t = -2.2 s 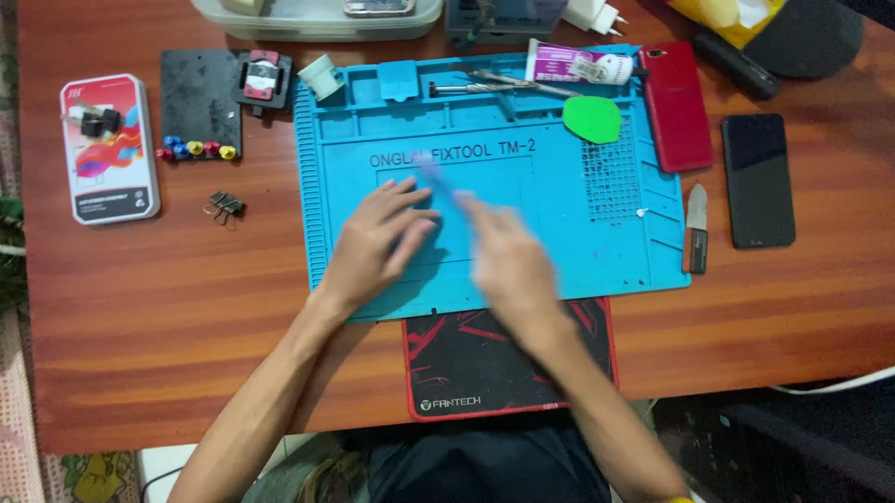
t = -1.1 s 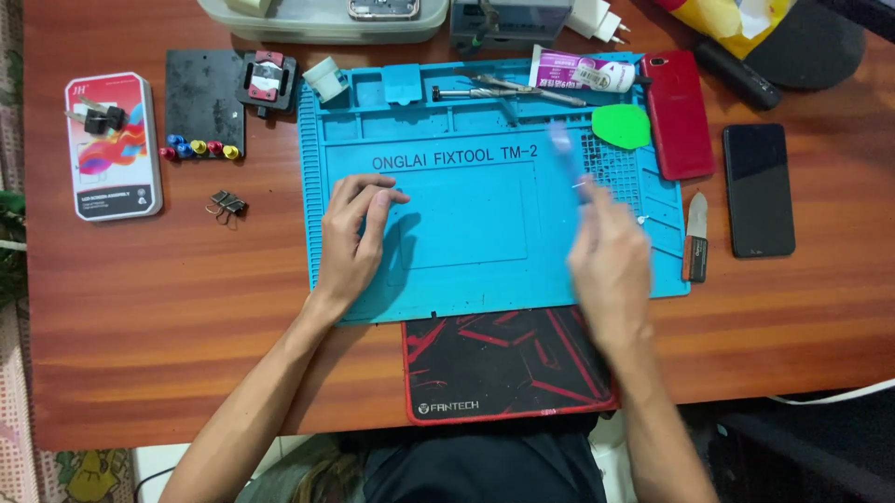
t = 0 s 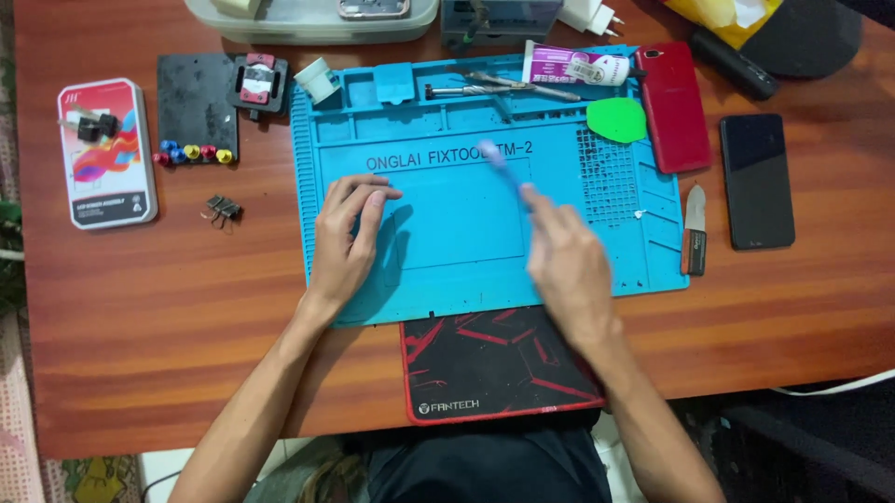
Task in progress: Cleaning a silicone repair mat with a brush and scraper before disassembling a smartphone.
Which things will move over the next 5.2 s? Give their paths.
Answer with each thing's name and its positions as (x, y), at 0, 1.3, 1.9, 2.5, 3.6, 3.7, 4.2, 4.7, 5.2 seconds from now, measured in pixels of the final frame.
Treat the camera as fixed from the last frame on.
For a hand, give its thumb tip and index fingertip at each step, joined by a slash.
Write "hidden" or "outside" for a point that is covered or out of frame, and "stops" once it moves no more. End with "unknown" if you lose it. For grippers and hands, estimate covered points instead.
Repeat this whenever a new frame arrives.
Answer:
purple toothbrush: (515, 182) (438, 233) (418, 203) (373, 190) (413, 155) (408, 148) (454, 144) (436, 144) (452, 140)
left hand: (376, 194)/(401, 198) (291, 174)/(346, 160) (437, 217)/(454, 203) (363, 209)/(363, 201) (404, 184)/(412, 154) (405, 178)/(410, 145) (452, 163)/(458, 151) (425, 168)/(437, 148) (440, 152)/(469, 132)
right hand: (540, 228)/(520, 193) (477, 267)/(447, 235) (448, 271)/(423, 226) (576, 175)/(553, 159) (563, 179)/(541, 175) (568, 178)/(546, 174) (723, 124)/(697, 87) (698, 128)/(679, 97) (669, 137)/(654, 110)

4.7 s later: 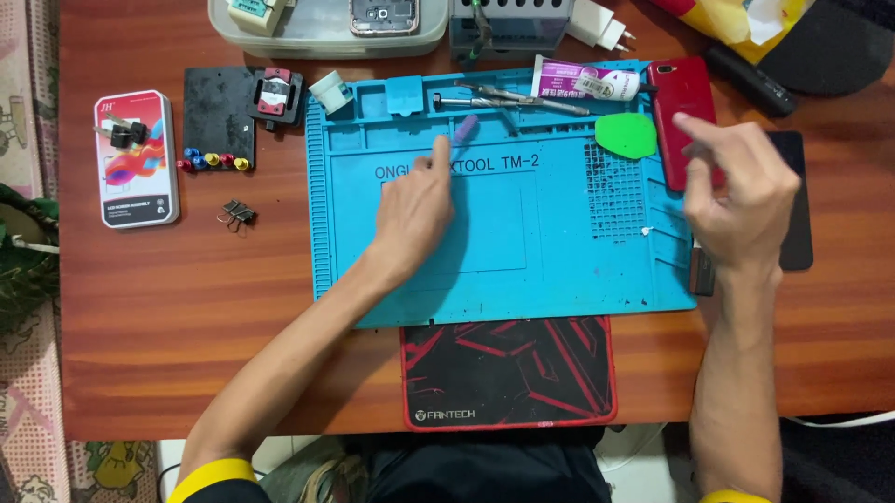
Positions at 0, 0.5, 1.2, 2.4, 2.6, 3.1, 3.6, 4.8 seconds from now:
purple toothbrush: (442, 156) (459, 153) (523, 134) (509, 143) (513, 143) (519, 144) (531, 145) (541, 138)
green plastic scraper: (625, 136) (625, 136) (625, 136) (625, 136) (625, 136) (625, 136) (621, 136) (645, 114)
left hand: (431, 180)/(443, 161) (447, 165)/(475, 146) (516, 135)/(535, 122) (489, 150)/(521, 127) (489, 152)/(523, 125) (499, 151)/(528, 128) (509, 146)/(541, 127) (522, 144)/(547, 125)
right hand: (703, 149)/(684, 118) (673, 158)/(657, 131) (670, 159)/(650, 131) (627, 153)/(621, 132) (623, 153)/(621, 133) (626, 155)/(621, 135) (629, 155)/(625, 135) (654, 121)/(652, 116)

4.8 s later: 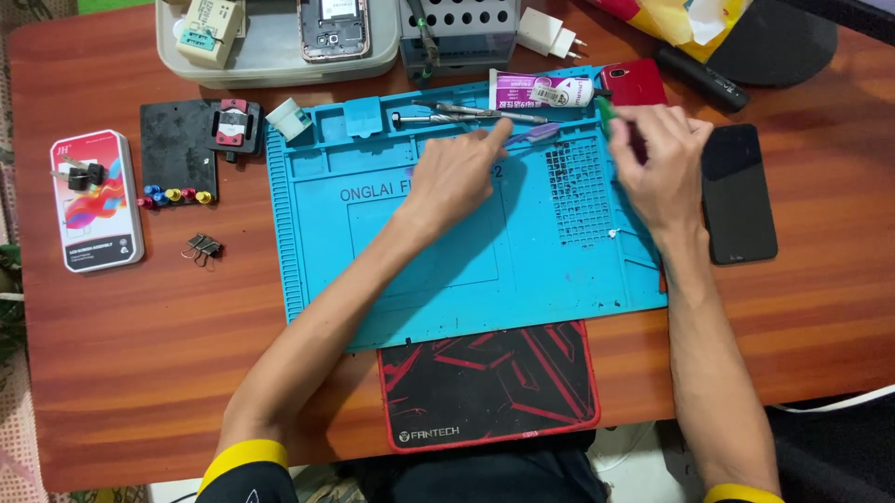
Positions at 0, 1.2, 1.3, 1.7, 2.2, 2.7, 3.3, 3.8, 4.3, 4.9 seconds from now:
purple toothbrush: (503, 147) (512, 165) (492, 165) (512, 179) (483, 182) (477, 182) (439, 213) (454, 185) (497, 217) (387, 186)
green plastic scraper: (604, 115) (639, 119) (634, 121) (637, 123) (632, 127) (632, 125) (627, 128) (624, 131) (616, 133) (607, 136)
left hand: (486, 154)/(509, 133) (491, 180)/(508, 162) (484, 177)/(488, 161) (500, 195)/(504, 185) (472, 197)/(478, 190) (459, 204)/(469, 189) (434, 218)/(436, 211) (438, 196)/(454, 182) (491, 234)/(497, 222) (372, 210)/(383, 188)
right hand: (611, 122)/(610, 117) (661, 118)/(655, 115) (656, 120)/(652, 115) (658, 122)/(654, 117) (652, 125)/(648, 120) (653, 124)/(650, 119) (646, 127)/(641, 124) (642, 128)/(638, 123) (634, 130)/(631, 124) (627, 135)/(623, 127)

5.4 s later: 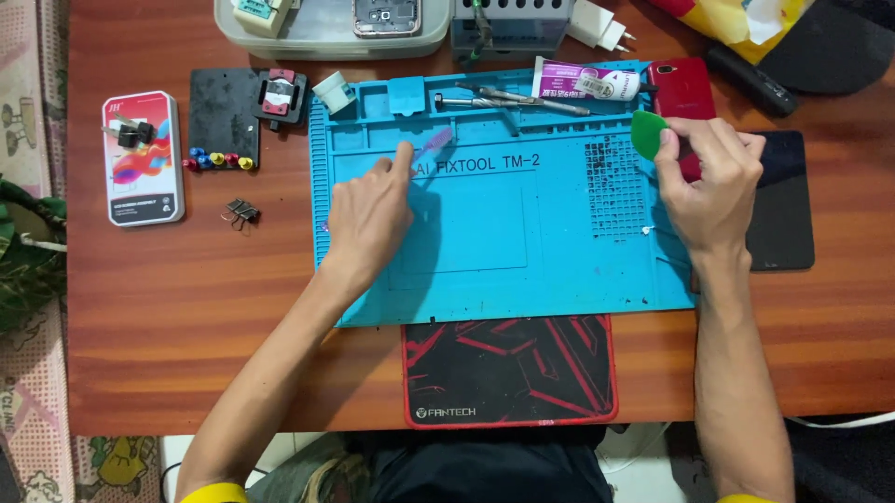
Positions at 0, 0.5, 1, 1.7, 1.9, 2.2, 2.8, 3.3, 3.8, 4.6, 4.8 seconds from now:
purple toothbrush: (407, 163) (402, 156) (397, 147) (394, 152) (398, 154) (398, 150) (394, 147) (483, 194) (518, 180) (512, 171) (496, 136)
green plastic scraper: (647, 134) (644, 136) (638, 139) (638, 139) (631, 142) (630, 141) (602, 155) (551, 191) stops
left hand: (396, 179)/(401, 165) (391, 172)/(402, 158) (390, 155)/(392, 150) (392, 159)/(387, 156) (397, 162)/(393, 153) (392, 156)/(392, 153) (392, 154)/(390, 152) (485, 213)/(486, 195) (401, 85)/(415, 80) (448, 69)/(431, 85) (448, 65)/(428, 88)
right hand: (667, 134)/(662, 126) (663, 135)/(659, 128) (657, 138)/(653, 129) (655, 139)/(652, 132) (649, 142)/(645, 135) (647, 142)/(642, 136) (615, 161)/(613, 149) (477, 271)/(495, 228) (547, 202)/(528, 195) (541, 198)/(525, 162) (538, 157)/(502, 124)

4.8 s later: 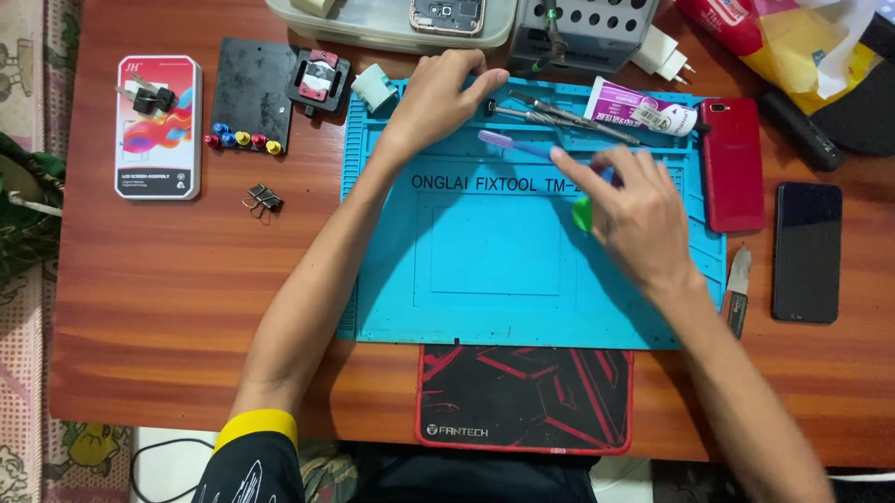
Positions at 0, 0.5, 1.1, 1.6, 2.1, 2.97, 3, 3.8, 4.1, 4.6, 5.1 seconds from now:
purple toothbrush: (548, 155) (547, 153) (579, 159) (559, 144) (569, 157) (555, 153) (550, 152) (562, 165) (559, 161) (562, 162) (563, 174)
right hand: (587, 182)/(559, 145) (590, 169)/(552, 143) (629, 176)/(582, 147) (610, 163)/(564, 136) (620, 188)/(572, 145) (609, 173)/(560, 144) (600, 168)/(552, 143) (605, 185)/(569, 158) (602, 194)/(560, 151) (607, 186)/(568, 148) (601, 203)/(564, 166)

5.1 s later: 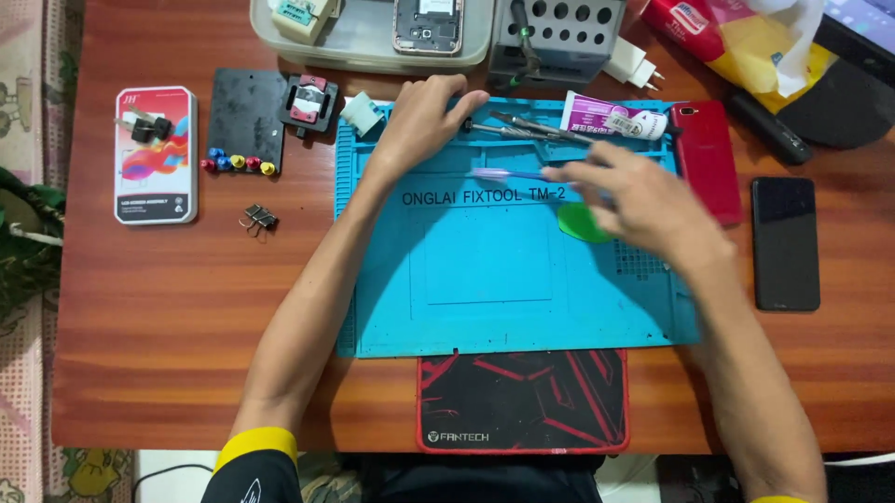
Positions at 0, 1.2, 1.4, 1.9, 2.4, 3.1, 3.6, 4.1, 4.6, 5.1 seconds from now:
purple toothbrush: (545, 179) (601, 179) (595, 179) (602, 171) (592, 173) (607, 175) (579, 177) (609, 185) (619, 191) (576, 250)
left hand: (488, 95)/(459, 118) (483, 96)/(458, 119) (485, 95)/(459, 118) (483, 99)/(467, 116) (483, 108)/(470, 82) (489, 118)/(484, 102) (498, 119)/(492, 117) (498, 122)/(496, 117) (493, 120)/(489, 116) (486, 125)/(479, 122)
right hand: (584, 205)/(546, 171) (643, 222)/(608, 175) (634, 220)/(601, 172) (633, 191)/(603, 157) (635, 201)/(601, 164) (635, 211)/(609, 162) (616, 218)/(586, 171) (653, 229)/(619, 183) (657, 234)/(631, 195) (592, 294)/(583, 255)

